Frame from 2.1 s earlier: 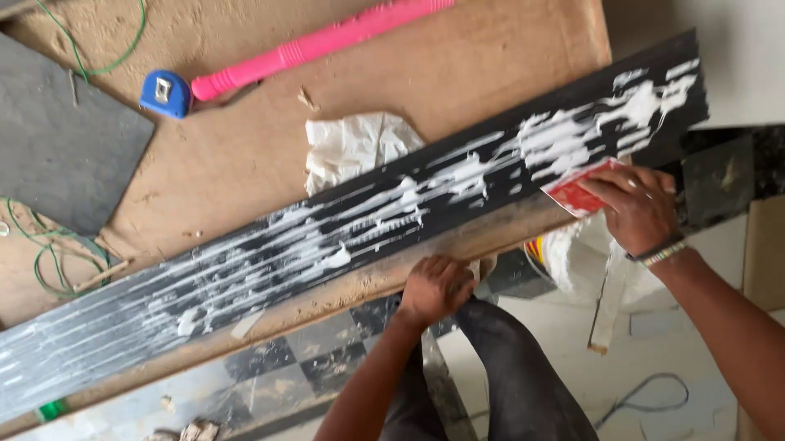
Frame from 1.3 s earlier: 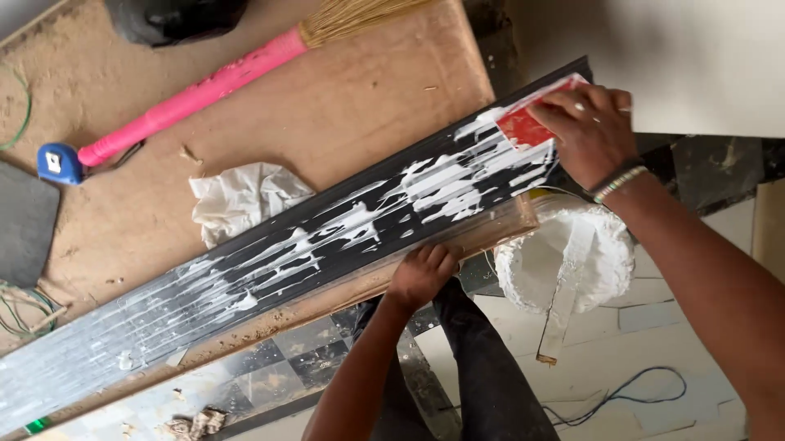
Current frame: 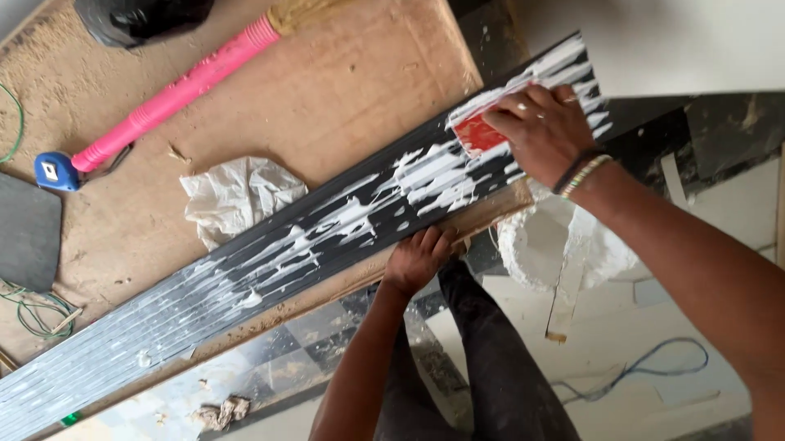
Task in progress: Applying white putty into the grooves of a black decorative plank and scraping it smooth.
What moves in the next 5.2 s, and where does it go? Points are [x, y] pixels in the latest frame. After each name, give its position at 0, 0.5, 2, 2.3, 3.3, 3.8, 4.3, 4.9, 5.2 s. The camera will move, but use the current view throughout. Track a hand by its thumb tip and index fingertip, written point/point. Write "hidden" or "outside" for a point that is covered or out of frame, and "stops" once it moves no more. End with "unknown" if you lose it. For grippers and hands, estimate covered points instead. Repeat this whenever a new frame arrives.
red putty scraper card: [483, 129] [416, 154] [386, 249] [366, 235] [533, 346] [296, 230] [235, 175] [245, 198] [266, 239]
left hand: [450, 254]/[449, 232] [437, 252]/[438, 232] [368, 311]/[354, 287] [373, 327]/[365, 298] unknown
right hand: [515, 127]/[493, 116] [447, 154]/[424, 142] [412, 254]/[389, 239] [389, 244]/[366, 226] [548, 369]/[547, 331] [331, 238]/[298, 219] [253, 176]/[232, 166] [265, 209]/[243, 195] [281, 240]/[263, 232]

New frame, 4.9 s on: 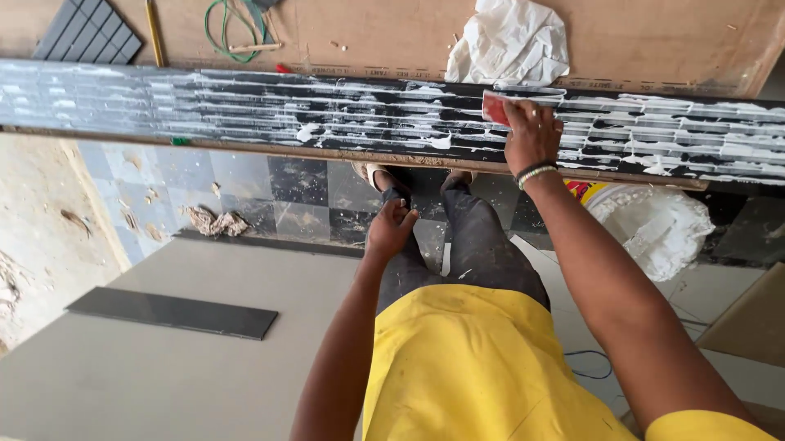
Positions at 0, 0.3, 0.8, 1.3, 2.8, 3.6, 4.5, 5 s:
red putty scraper card: [499, 109] [483, 161] [485, 159] [488, 138] [521, 153] [555, 150] [565, 200] [556, 186]
long black grooved plank: [319, 113] [319, 113] [319, 113] [319, 113] [356, 119] [369, 130] [365, 129] [335, 95]
left hand: [416, 214]/[402, 203] [410, 221]/[394, 212] [410, 211]/[394, 197] [357, 198]/[343, 187] [392, 139]/[394, 159] [375, 162]/[381, 175] [391, 160]/[396, 174] [433, 191]/[415, 178]
right hand: [511, 132]/[503, 105] [498, 169]/[487, 152] [498, 176]/[490, 150] [500, 151]/[488, 128] [539, 172]/[528, 145] [564, 175]/[568, 144] [577, 217]/[571, 194] [573, 199]/[564, 177]

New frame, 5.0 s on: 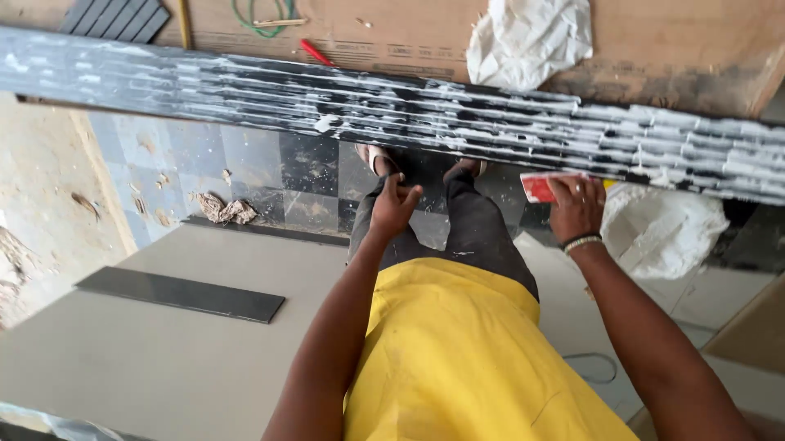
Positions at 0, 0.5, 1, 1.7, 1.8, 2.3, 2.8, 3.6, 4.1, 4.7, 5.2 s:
red putty scraper card: [542, 187] [582, 115] [275, 139] [243, 78] [243, 86] [230, 80] [211, 45] [182, 70] [158, 62] [131, 75] [105, 28]
left hand: [419, 189]/[400, 175] [317, 247]/[304, 238] [186, 241]/[188, 237] [201, 232]/[200, 228] [197, 229]/[195, 224] [181, 212]/[180, 206] [153, 185]/[154, 179] [148, 172]/[151, 170] [134, 166]/[140, 163] [118, 195]/[125, 197] [31, 103]/[40, 103]
right hand: [559, 201]/[550, 178] [573, 123]/[579, 114] [284, 158]/[277, 142] [259, 89]/[245, 72] [261, 103]/[245, 79] [245, 95]/[228, 70] [224, 58]/[207, 38] [196, 86]/[178, 62] [171, 74]/[156, 54] [140, 84]/[124, 61] [115, 42]/[99, 17]

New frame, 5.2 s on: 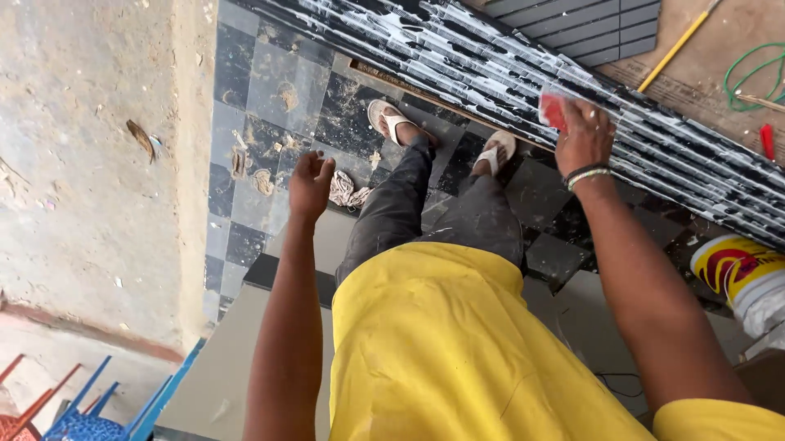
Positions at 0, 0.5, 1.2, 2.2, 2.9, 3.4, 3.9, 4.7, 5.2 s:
red putty scraper card: [554, 110] [541, 26] outside outside outside outside [281, 7] outside outside
long black grooved plank: [619, 135] [619, 135] [619, 135] [619, 135] [619, 135] [451, 57] [455, 59] [513, 95] [461, 85]
left hand: [330, 160]/[320, 155] [334, 167]/[318, 162] [277, 74]/[271, 77] outside/[276, 17] outside outside/[209, 6] outside outside outside/[200, 12]
right hand: [563, 131]/[565, 100] [551, 49]/[545, 27] [489, 23]/outside [395, 5]/outside outside [336, 8]/outside [301, 26]/outside [256, 8]/outside outside

